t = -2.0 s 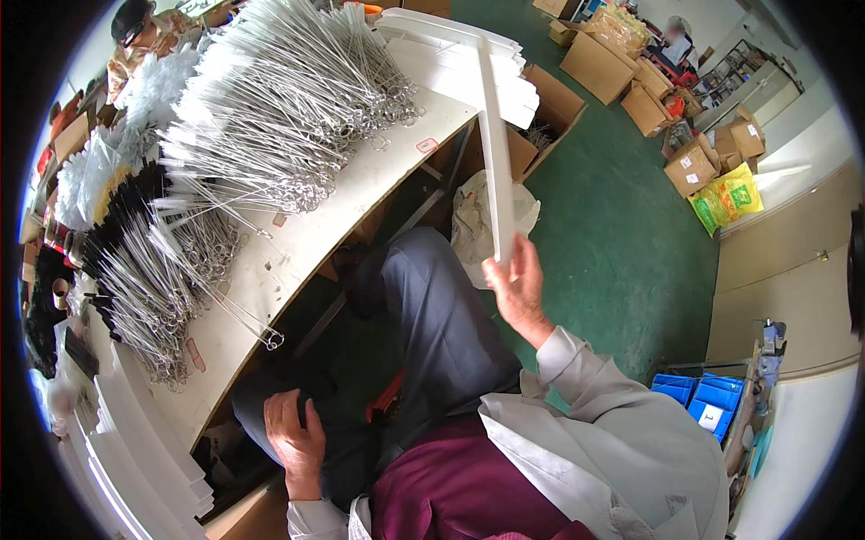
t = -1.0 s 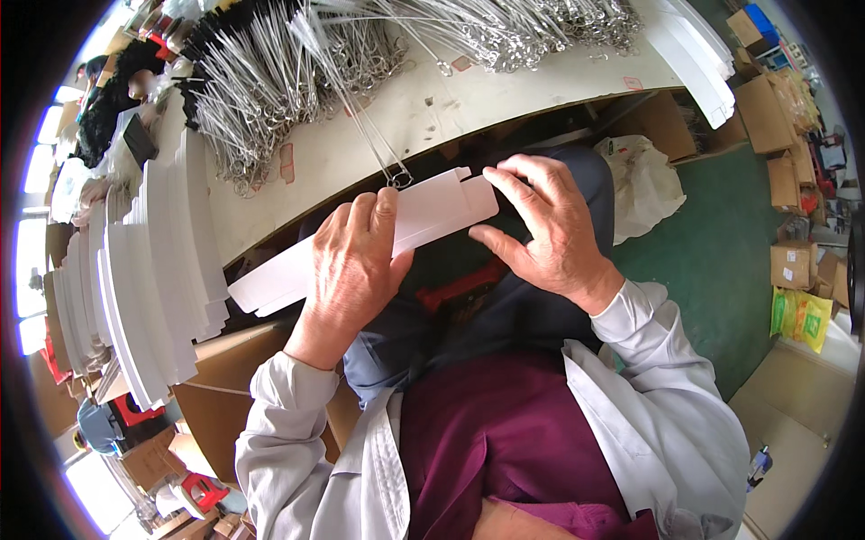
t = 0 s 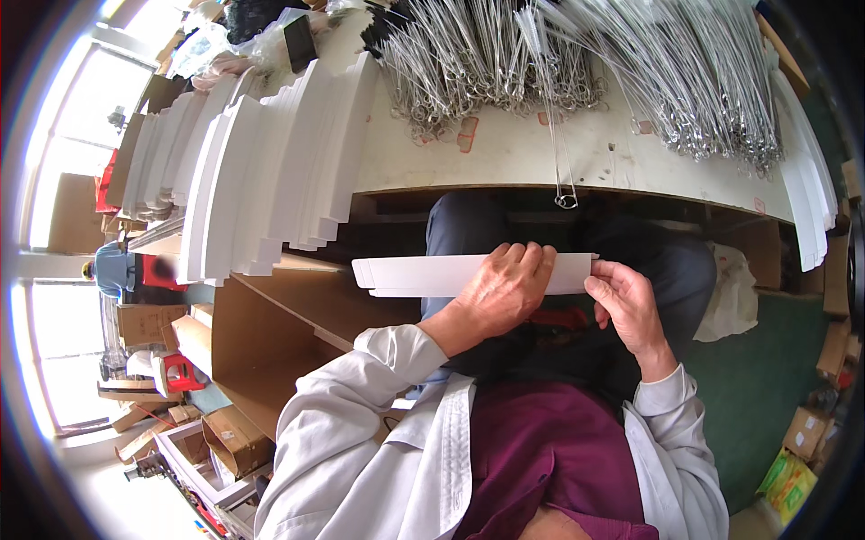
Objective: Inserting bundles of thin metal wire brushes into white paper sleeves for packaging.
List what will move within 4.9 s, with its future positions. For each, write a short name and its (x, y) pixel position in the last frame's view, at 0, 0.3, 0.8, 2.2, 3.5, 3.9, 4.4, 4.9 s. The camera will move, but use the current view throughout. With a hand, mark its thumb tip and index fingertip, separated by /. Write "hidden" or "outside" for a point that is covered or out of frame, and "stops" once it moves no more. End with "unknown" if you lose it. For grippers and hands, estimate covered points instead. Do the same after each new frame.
white paper sleeve box: (476, 274) (482, 276) (486, 279) (489, 264) (540, 304) (542, 323) stops
left hand: (532, 291)/(548, 249) (528, 300)/(547, 254) (534, 299)/(548, 256) (492, 289)/(495, 237) (530, 334)/(518, 308) (542, 340)/(527, 328) (540, 335)/(525, 345) (533, 333)/(518, 341)
right hand: (588, 279)/(586, 277) (590, 274)/(575, 285) (562, 305)/(571, 256) (556, 287)/(556, 245) (551, 322)/(566, 279) (538, 299)/(571, 307) (550, 289)/(575, 307) (553, 288)/(576, 307)

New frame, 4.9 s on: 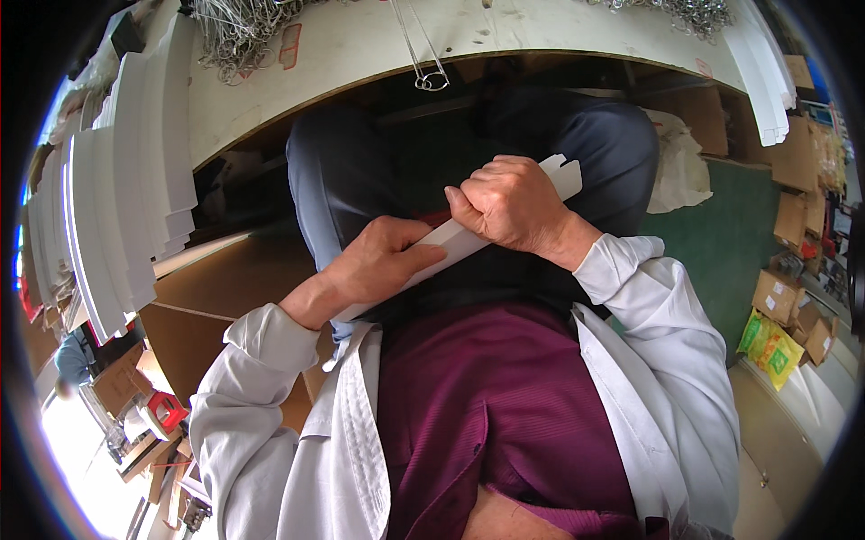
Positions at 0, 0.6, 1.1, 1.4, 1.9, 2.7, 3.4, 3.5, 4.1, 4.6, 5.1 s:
white paper sleeve box: (453, 240) (455, 238) (460, 228) (464, 213) (425, 243) (433, 269) (374, 276) (374, 281) (389, 273) (395, 267) (397, 264)
left hand: (441, 253)/(428, 264) (432, 246)/(406, 255) (382, 271)/(353, 279) (340, 271)/(325, 272) (430, 236)/(403, 249) (451, 267)/(456, 263) (443, 244)/(402, 188) (441, 245)/(399, 184) (447, 247)/(426, 180) (446, 242)/(426, 196) (450, 241)/(422, 191)
right hand: (450, 193)/(487, 209) (454, 182)/(490, 201) (493, 159)/(528, 182) (491, 145)/(529, 168) (418, 175)/(465, 188) (508, 125)/(500, 182) (455, 198)/(461, 168) (448, 207)/(450, 179) (438, 220)/(445, 225) (439, 223)/(443, 184) (437, 223)/(437, 181)

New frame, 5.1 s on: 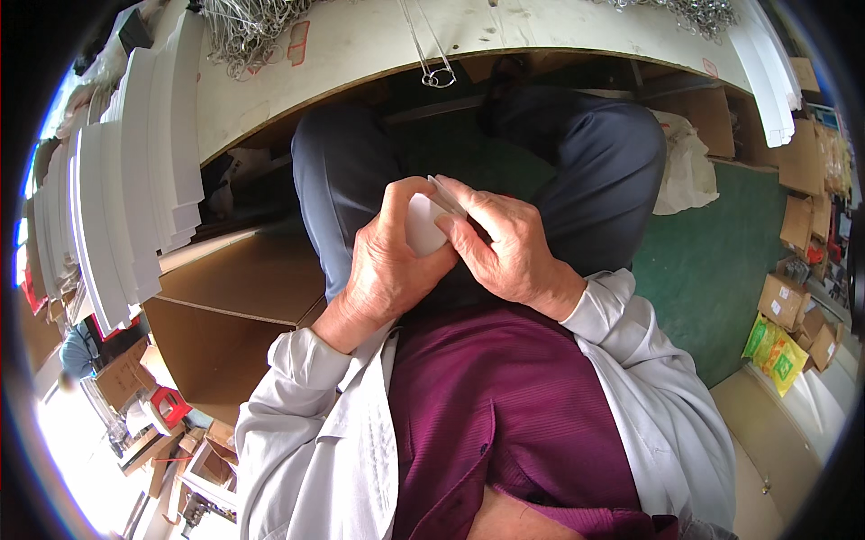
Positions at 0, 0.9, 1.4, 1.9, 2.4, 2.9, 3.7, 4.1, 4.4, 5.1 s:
white paper sleeve box: (403, 261) (407, 256) (410, 254) (411, 255) (413, 256) (415, 258) (417, 258) stops
right hand: (443, 219)/(443, 177) (438, 214)/(432, 192) (441, 209)/(438, 188) (439, 212)/(432, 189) (444, 210)/(436, 188) (447, 211)/(439, 190) (446, 210)/(439, 193) (447, 209)/(439, 194) stops

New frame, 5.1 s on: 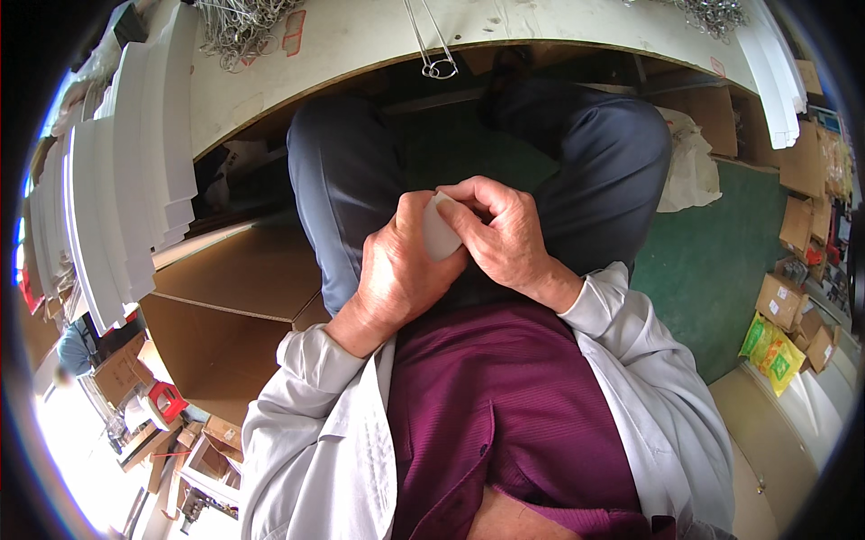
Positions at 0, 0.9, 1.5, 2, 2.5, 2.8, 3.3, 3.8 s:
white paper sleeve box: (419, 259) (418, 263) (423, 272) (424, 273) (426, 274) (427, 274) (428, 275) (418, 272)
left hand: (458, 240)/(432, 195) (462, 245)/(433, 193) (467, 255)/(441, 202) (469, 258)/(444, 205) (466, 257)/(442, 205) (468, 255)/(441, 207) (467, 261)/(443, 210) (458, 253)/(434, 202)
right hand: (442, 205)/(439, 196) (460, 216)/(455, 202) (456, 215)/(457, 209) (460, 214)/(460, 210) (461, 209)/(464, 208) (459, 208)/(458, 209) (456, 214)/(459, 219) (450, 226)/(447, 203)

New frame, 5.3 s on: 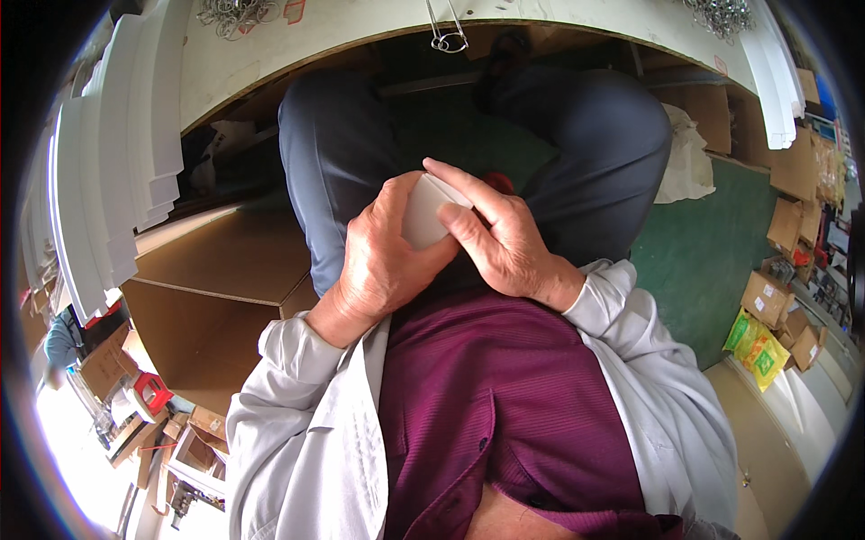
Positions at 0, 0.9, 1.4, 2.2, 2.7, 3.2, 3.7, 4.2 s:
white paper sleeve box: (408, 246) (403, 244) (405, 245) (410, 246) (280, 228) (219, 181) (278, 178) (323, 159)
left hand: (454, 228)/(424, 175) (456, 227)/(426, 182) (458, 226)/(427, 181) (456, 228)/(431, 178) (277, 151)/(252, 125) (62, 155)/(109, 85) (119, 168)/(186, 79) (396, 252)/(374, 219)
right hand: (442, 212)/(432, 163) (445, 216)/(437, 170) (454, 204)/(435, 171) (444, 215)/(437, 173) (436, 219)/(426, 179) (409, 269)/(417, 154) (412, 277)/(405, 180) (436, 226)/(440, 154)

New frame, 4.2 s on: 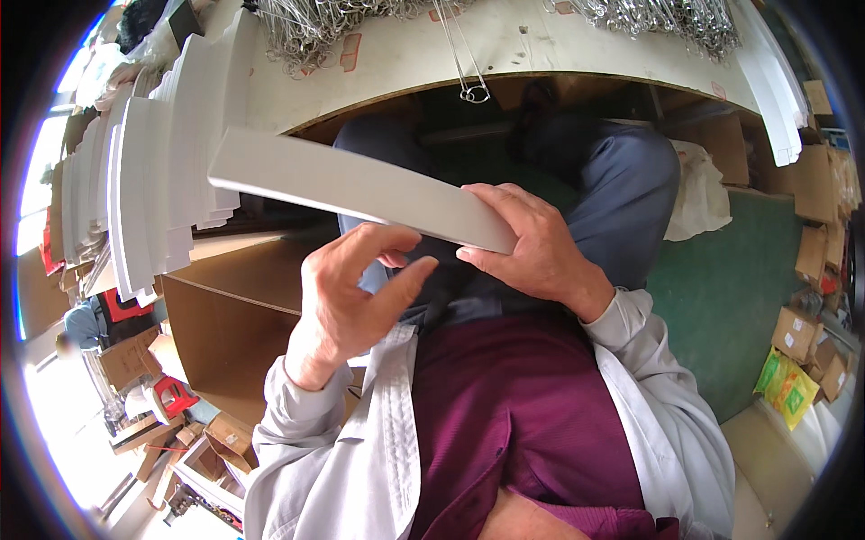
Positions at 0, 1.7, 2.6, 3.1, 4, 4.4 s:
white paper sleeve box: (372, 189) (361, 230) (302, 191) (313, 132) (363, 77) (365, 80)
small bundle of wire brushes: (449, 22) (449, 22) (449, 22) (449, 22) (449, 22) (467, 20)
left hand: (429, 268)/(412, 238) (404, 216)/(374, 177) (349, 170)/(320, 116) (386, 110)/(361, 59) (420, 85)/(399, 38) (419, 82)/(392, 39)
right hand: (465, 253)/(469, 190) (499, 157)/(505, 139) (491, 188)/(495, 179) (483, 192)/(487, 187) (505, 162)/(510, 155) (508, 102)/(529, 75)

